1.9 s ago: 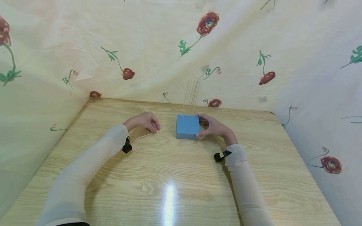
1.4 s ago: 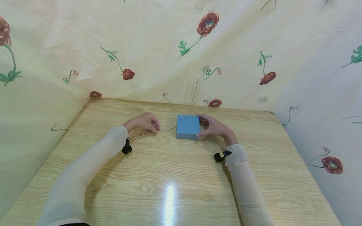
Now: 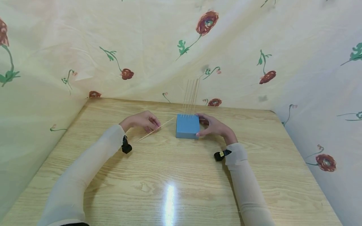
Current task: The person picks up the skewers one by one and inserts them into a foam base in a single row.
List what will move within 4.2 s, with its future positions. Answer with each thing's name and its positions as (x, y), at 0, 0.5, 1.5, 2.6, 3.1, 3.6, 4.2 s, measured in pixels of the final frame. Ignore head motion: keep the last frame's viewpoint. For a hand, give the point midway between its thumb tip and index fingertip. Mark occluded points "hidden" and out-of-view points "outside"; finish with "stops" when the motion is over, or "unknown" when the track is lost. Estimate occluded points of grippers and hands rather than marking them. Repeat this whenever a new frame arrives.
thin wooden skewer: (157, 129) (159, 126) (163, 118) (168, 110) (170, 109) (171, 107) (174, 103)
left hand: (164, 128) (167, 124) (174, 108) (177, 100) (178, 99) (179, 99) (181, 94)

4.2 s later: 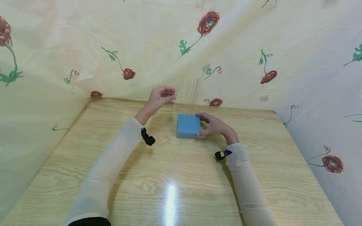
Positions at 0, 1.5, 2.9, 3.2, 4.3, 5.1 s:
thin wooden skewer: (175, 103) (181, 98) stops
left hand: (182, 94) (188, 96) (189, 99) stops

